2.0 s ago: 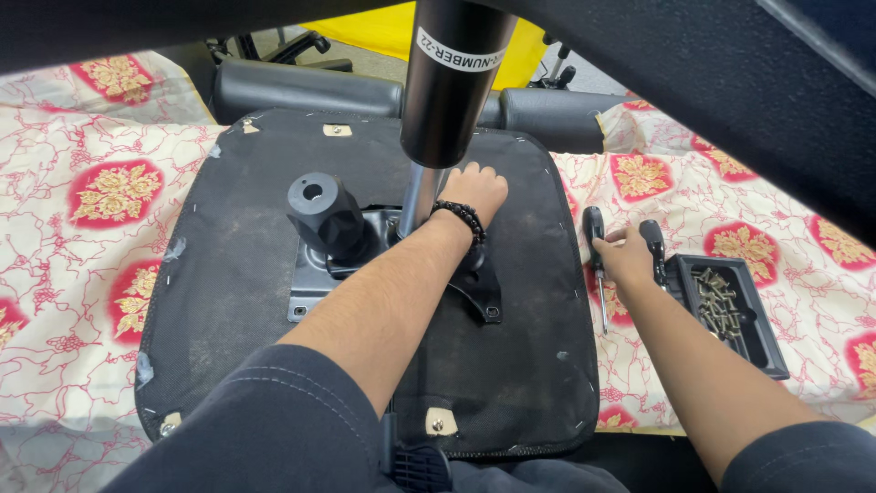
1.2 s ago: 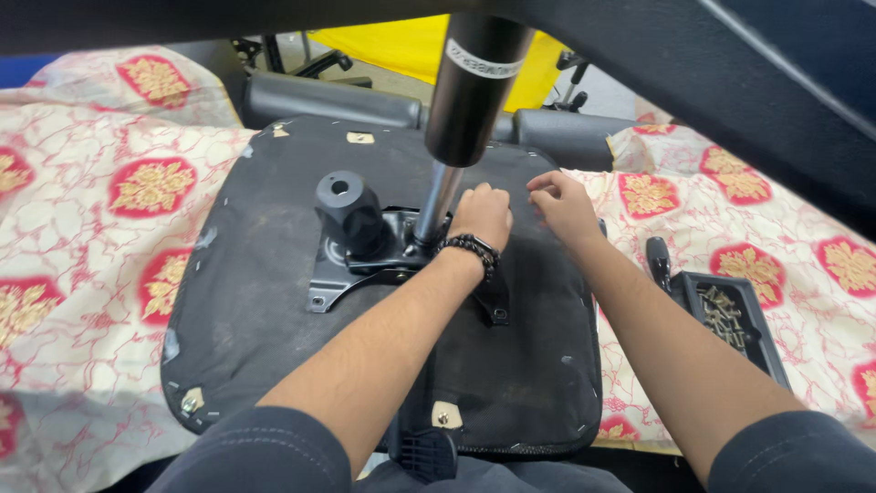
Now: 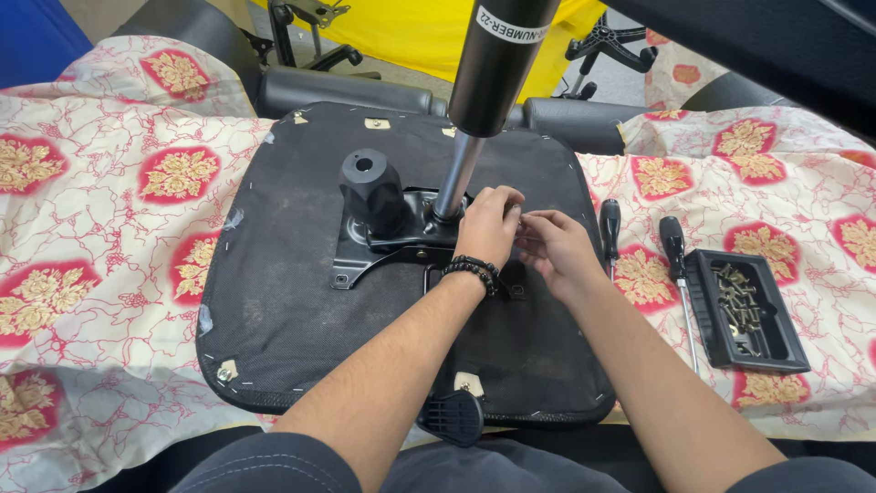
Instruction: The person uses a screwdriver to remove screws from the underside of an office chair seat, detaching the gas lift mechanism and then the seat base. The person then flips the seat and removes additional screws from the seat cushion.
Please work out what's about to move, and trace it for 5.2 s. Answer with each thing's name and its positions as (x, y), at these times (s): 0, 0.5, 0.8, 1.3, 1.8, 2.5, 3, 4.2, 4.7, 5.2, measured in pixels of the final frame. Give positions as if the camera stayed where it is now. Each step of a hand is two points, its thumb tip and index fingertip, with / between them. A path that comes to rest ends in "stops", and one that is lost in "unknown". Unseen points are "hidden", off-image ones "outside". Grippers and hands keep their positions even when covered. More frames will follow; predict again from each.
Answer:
black chair seat cushion: (408, 260) (408, 260) (408, 260) (408, 260) (408, 260) (408, 260) (408, 260) (408, 260) (408, 260) (430, 274)
chair mechanism with gas lift and base: (433, 226) (433, 226) (433, 226) (433, 226) (433, 226) (433, 226) (433, 226) (433, 226) (433, 226) (439, 243)
small metal bolt: (521, 219) (565, 237) (572, 247) (566, 271) (590, 284) (665, 286) (707, 287) hidden hidden hidden
left hand: (517, 205)/(519, 198) (565, 235)/(561, 233) (575, 242)/(560, 243) (563, 256)/(543, 263) (586, 281)/(572, 278) (574, 296)/(573, 290) (573, 304)/(568, 297) (554, 285)/(545, 281) (369, 227)/(378, 217) (265, 255)/(228, 248)
right hand: (532, 216)/(526, 216) (571, 241)/(565, 238) (573, 263)/(565, 251) (561, 280)/(553, 282) (602, 302)/(594, 290) (708, 274)/(703, 267) (712, 293)/(715, 286) (571, 307)/(569, 292) (516, 259)/(513, 247) (464, 232)/(489, 209)

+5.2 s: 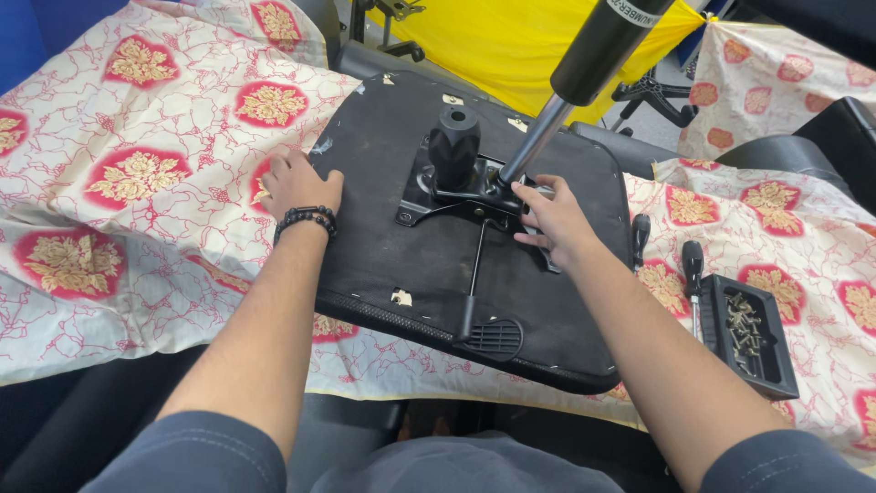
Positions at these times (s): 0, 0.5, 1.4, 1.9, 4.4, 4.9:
black chair seat cushion: (472, 226) (477, 236) (470, 246) stops
chair mechanism with gas lift and base: (490, 194) (491, 188) (501, 181) (500, 179) (86, 120) (83, 118)
left hand: (336, 178)/(304, 166) (330, 187)/(300, 192) (415, 148)/(431, 129) (488, 152)/(450, 135) outside (18, 115)/outside
right hand: (515, 187)/(536, 179) (489, 161)/(514, 164) (520, 115)/(521, 118) (520, 111)/(520, 123) (91, 85)/(107, 81) (217, 94)/(223, 85)

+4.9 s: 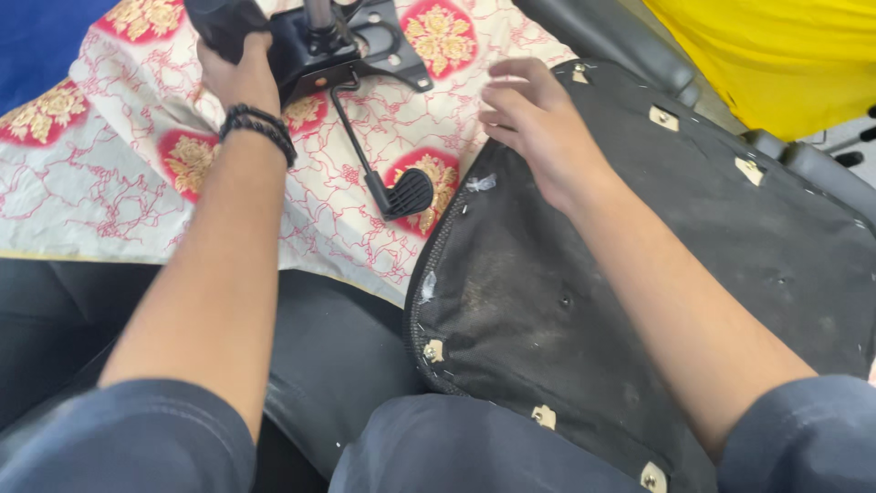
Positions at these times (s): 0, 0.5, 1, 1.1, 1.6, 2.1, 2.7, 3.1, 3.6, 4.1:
black chair seat cushion: (650, 281) (641, 272) (615, 256) (620, 257) (660, 247) (647, 227) (628, 252) (638, 258) (660, 262) (663, 265)
chair mechanism with gas lift and base: (318, 52) (365, 57) stops
left hand: (267, 41)/(217, 32) (559, 136)/(506, 115) (538, 151)/(483, 136) (541, 147)/(482, 135) (540, 184)/(480, 185) (526, 276)/(479, 287) (521, 272)/(487, 289) (526, 288)/(504, 299) (564, 320)/(552, 316) (527, 291)/(493, 289)
right hand: (494, 95)/(494, 75) (822, 335)/(829, 332) (826, 388)/(834, 392) (839, 387)/(842, 392) outside (845, 204)/(847, 200) (865, 282)/outside (814, 375)/(825, 367) (824, 361)/(827, 338) (813, 352)/(824, 338)

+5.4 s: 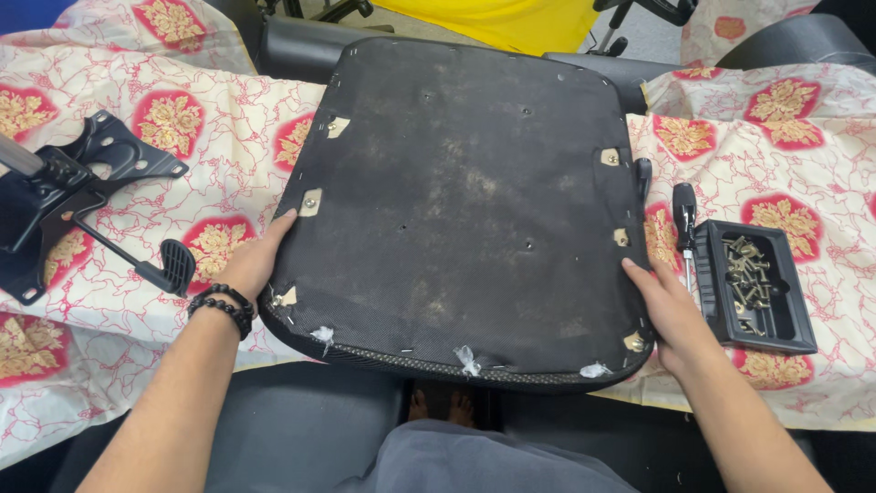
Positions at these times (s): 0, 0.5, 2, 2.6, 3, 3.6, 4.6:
shorter black-handled screwdriver: (642, 185) (642, 185) (491, 207) (332, 178) (301, 177) (260, 190) (219, 191)
small metal screw: (311, 203) (311, 203) (311, 203) (294, 245) (301, 245) (288, 248) hidden
left hand: (287, 213)/(289, 241) (283, 240)/(311, 245) (303, 230)/(304, 215) (319, 247)/(310, 235) (317, 247)/(309, 236) (317, 246)/(307, 245) (319, 236)/(296, 243)
right hand: (632, 264)/(627, 255) (647, 228)/(634, 237) (478, 195)/(469, 192) (307, 172)/(319, 181) (285, 183)/(294, 189) (262, 119)/(266, 139) (205, 138)/(236, 149)

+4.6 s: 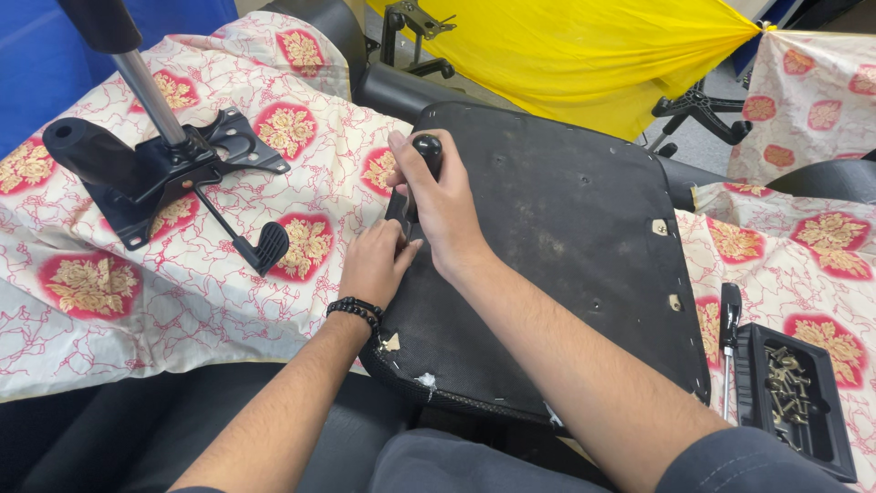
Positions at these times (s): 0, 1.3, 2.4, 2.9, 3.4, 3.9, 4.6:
shorter black-handled screwdriver: (418, 185) (421, 194) (730, 222) (702, 289) (727, 271) hidden hidden
left hand: (420, 244)/(398, 246) (412, 256)/(404, 245) (418, 244)/(401, 239) (430, 246)/(416, 242) (422, 240)/(400, 250) (398, 257)/(393, 240) (390, 251)/(387, 237)
right hand: (401, 139)/(407, 154) (450, 118)/(423, 143) (762, 159)/(767, 163) (701, 286)/(714, 270) (541, 208)/(538, 200) (407, 250)/(410, 236) (414, 246)/(431, 238)

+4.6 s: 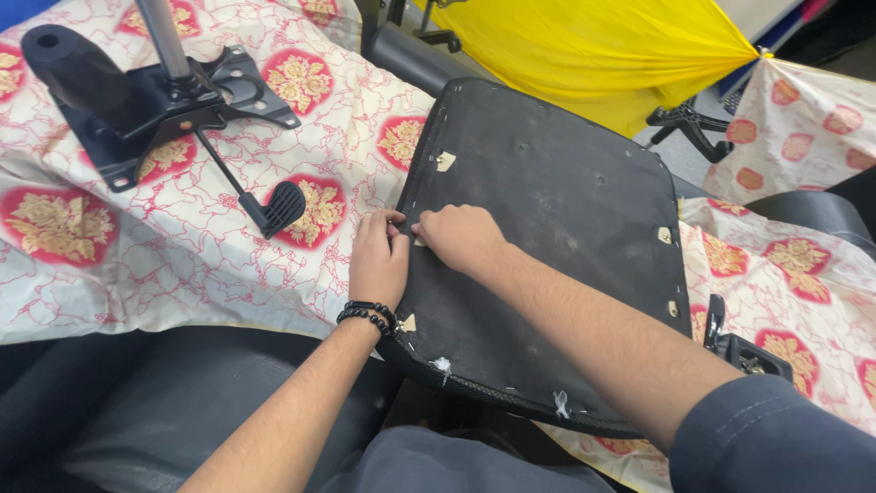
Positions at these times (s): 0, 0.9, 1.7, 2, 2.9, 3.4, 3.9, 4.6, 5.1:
right hand: (421, 234)/(437, 228) (419, 243)/(429, 232) (421, 241)/(429, 229) (421, 242)/(431, 231) (418, 246)/(423, 230) (420, 252)/(413, 224) (419, 242)/(429, 229) (426, 238)/(432, 228) (422, 246)/(425, 226)

